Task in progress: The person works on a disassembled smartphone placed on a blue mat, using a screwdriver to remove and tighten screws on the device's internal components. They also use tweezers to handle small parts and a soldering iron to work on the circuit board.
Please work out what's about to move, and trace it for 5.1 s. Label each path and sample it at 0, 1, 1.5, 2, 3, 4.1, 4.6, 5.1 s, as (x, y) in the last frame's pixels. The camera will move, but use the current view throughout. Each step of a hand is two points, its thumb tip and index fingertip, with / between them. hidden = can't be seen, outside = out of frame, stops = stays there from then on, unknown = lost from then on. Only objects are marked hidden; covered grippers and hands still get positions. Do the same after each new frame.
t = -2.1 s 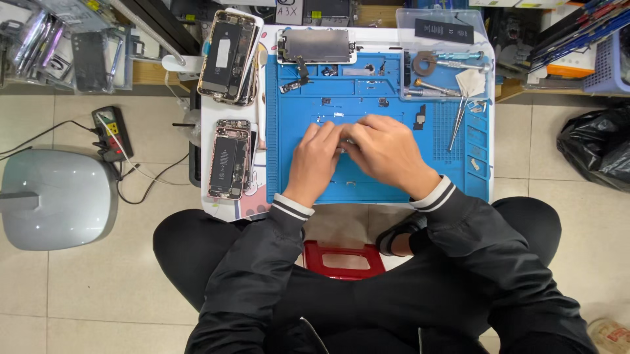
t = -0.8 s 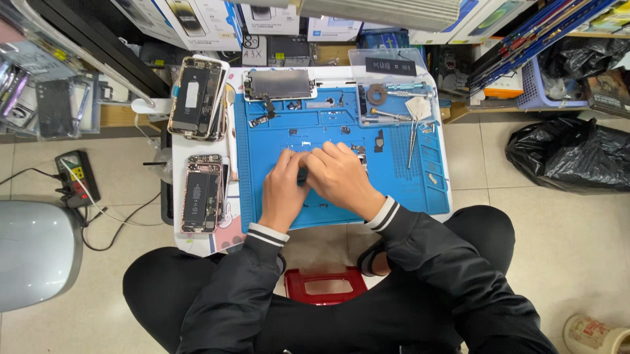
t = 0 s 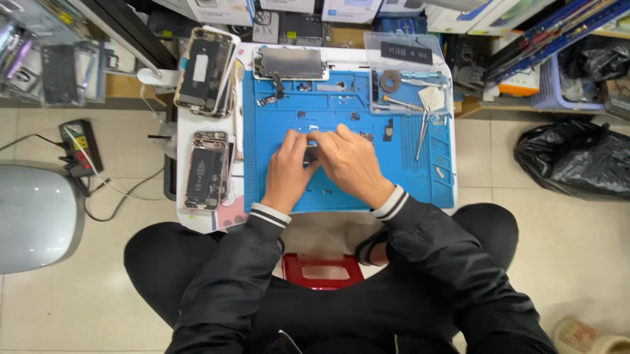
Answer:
right hand: (319, 145)/(311, 135) (320, 151)/(325, 149) (320, 153)/(321, 150) (329, 148)/(324, 143) (318, 146)/(317, 142) (319, 149)/(323, 150) (318, 145)/(315, 138) (328, 143)/(321, 141)

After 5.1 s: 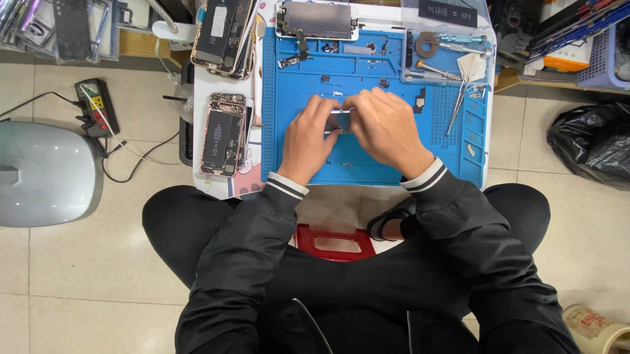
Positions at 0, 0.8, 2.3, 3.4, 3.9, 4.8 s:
metal tweezers: (456, 107) (456, 107) (443, 115) (371, 135) stops
right hand: (354, 110)/(348, 107) (466, 61)/(459, 60) (449, 98)/(450, 87) (355, 132)/(355, 132) stops

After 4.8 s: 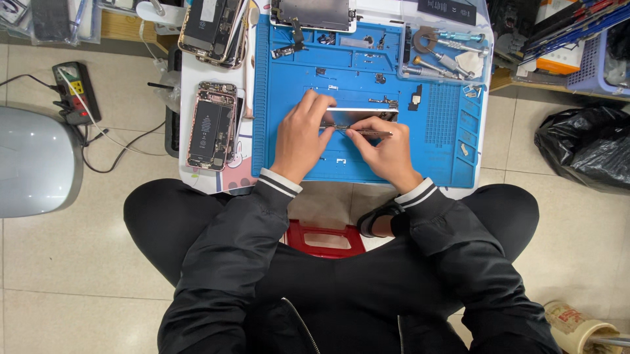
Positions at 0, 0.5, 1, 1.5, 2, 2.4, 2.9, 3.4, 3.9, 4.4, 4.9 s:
metal tweezers: (366, 132) (366, 131) (361, 133) (360, 134) (360, 135) (360, 135) (361, 133) (362, 132) (361, 134) (435, 78) (397, 49)
left hand: (330, 130)/(335, 105) (328, 130)/(335, 105) (326, 129)/(335, 105) (326, 129)/(335, 104) (326, 129)/(335, 104) (328, 127)/(333, 110) (322, 120)/(327, 109) stops
right hand: (349, 128)/(350, 128) (349, 129)/(350, 128) (346, 129)/(346, 129) (345, 131)/(345, 131) (346, 132)/(345, 131) (344, 133)/(345, 131) (345, 131)/(344, 130) (346, 131)/(345, 130) (345, 131)/(345, 129) (406, 72)/(404, 72) (375, 51)/(377, 52)

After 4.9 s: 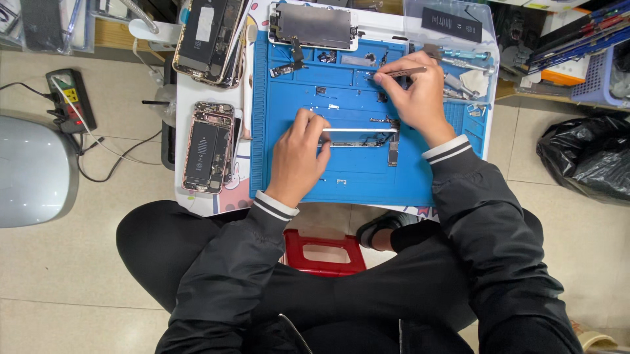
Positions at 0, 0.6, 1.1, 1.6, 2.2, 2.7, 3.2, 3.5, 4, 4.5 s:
silver precision screwdriver: (454, 83) (454, 83) (454, 83) (454, 83) (453, 86) (464, 77) (373, 147) (369, 142) stops
metal tweezers: (400, 73) (395, 71) (451, 77) (463, 134) (452, 135) stops
right hand: (377, 72)/(379, 73) (371, 71)/(374, 72) (427, 70)/(427, 67) (457, 136)/(457, 118) (463, 86)/(465, 84) (462, 78)/(464, 73) (358, 142)/(363, 145) (356, 135)/(363, 141) stops

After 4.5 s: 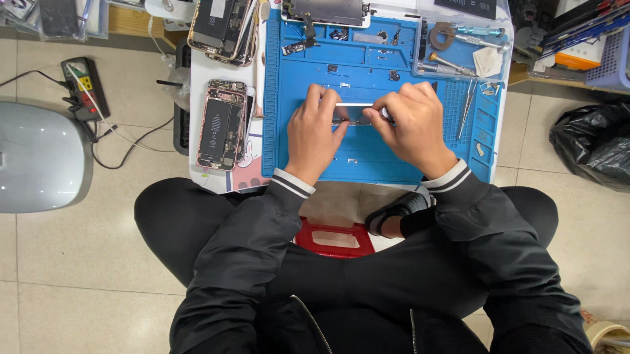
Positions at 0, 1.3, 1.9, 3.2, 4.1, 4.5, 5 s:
silver precision screwdriver: (381, 113) (364, 106) (359, 104) hidden hidden hidden (377, 125)
right hand: (369, 106)/(378, 111) (357, 101)/(366, 103) (362, 98)/(357, 95) (360, 104)/(361, 99) (366, 103)/(361, 96) (373, 103)/(365, 94) (385, 114)/(377, 110)

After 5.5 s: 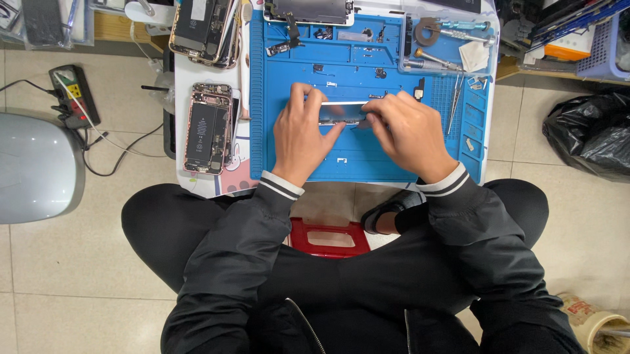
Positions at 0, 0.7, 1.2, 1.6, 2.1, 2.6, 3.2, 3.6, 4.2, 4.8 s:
silver precision screwdriver: (366, 121) (479, 39) (458, 51) (452, 52) stops
metal tweezers: (454, 105) (454, 105) (454, 105) (457, 98) (424, 106) (405, 124) (380, 128) (375, 131) (386, 128) (402, 43)
right hand: (371, 112)/(366, 111) (494, 32)/(487, 30) (461, 59)/(462, 49) (445, 98)/(462, 68) (445, 98)/(443, 90) (385, 128)/(383, 125) (363, 128)/(364, 127) (359, 130)/(360, 129) (364, 128)/(365, 129) (381, 44)/(382, 47)

